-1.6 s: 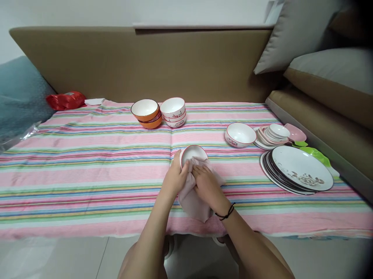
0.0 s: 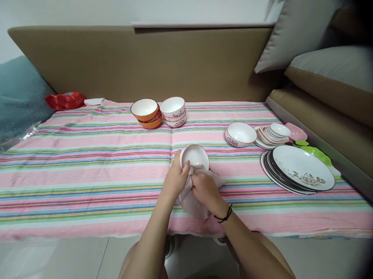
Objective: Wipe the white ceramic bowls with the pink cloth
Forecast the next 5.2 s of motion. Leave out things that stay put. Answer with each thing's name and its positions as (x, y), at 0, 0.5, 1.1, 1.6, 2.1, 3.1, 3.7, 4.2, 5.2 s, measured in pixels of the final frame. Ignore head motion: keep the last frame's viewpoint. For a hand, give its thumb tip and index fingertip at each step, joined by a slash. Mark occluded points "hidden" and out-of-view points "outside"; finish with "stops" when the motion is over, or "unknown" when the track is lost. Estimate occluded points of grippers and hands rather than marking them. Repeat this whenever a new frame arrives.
pink cloth: (196, 194) (195, 191) (197, 183) (195, 185) (198, 184) (198, 185) (196, 184) (195, 184) (195, 187)
left hand: (190, 161)/(185, 149) (190, 161)/(183, 149) (190, 158)/(186, 152) (187, 155)/(186, 154) (190, 158)/(186, 155) (191, 160)/(189, 160) (192, 162)/(179, 151) (186, 162)/(178, 156) (189, 160)/(180, 156)
right hand: (194, 180)/(188, 182) (196, 177)/(190, 166) (201, 176)/(196, 177) (199, 176)/(192, 173) (200, 179)/(191, 173) (204, 177)/(194, 168) (197, 180)/(190, 174) (197, 183)/(191, 178) (200, 182)/(194, 183)

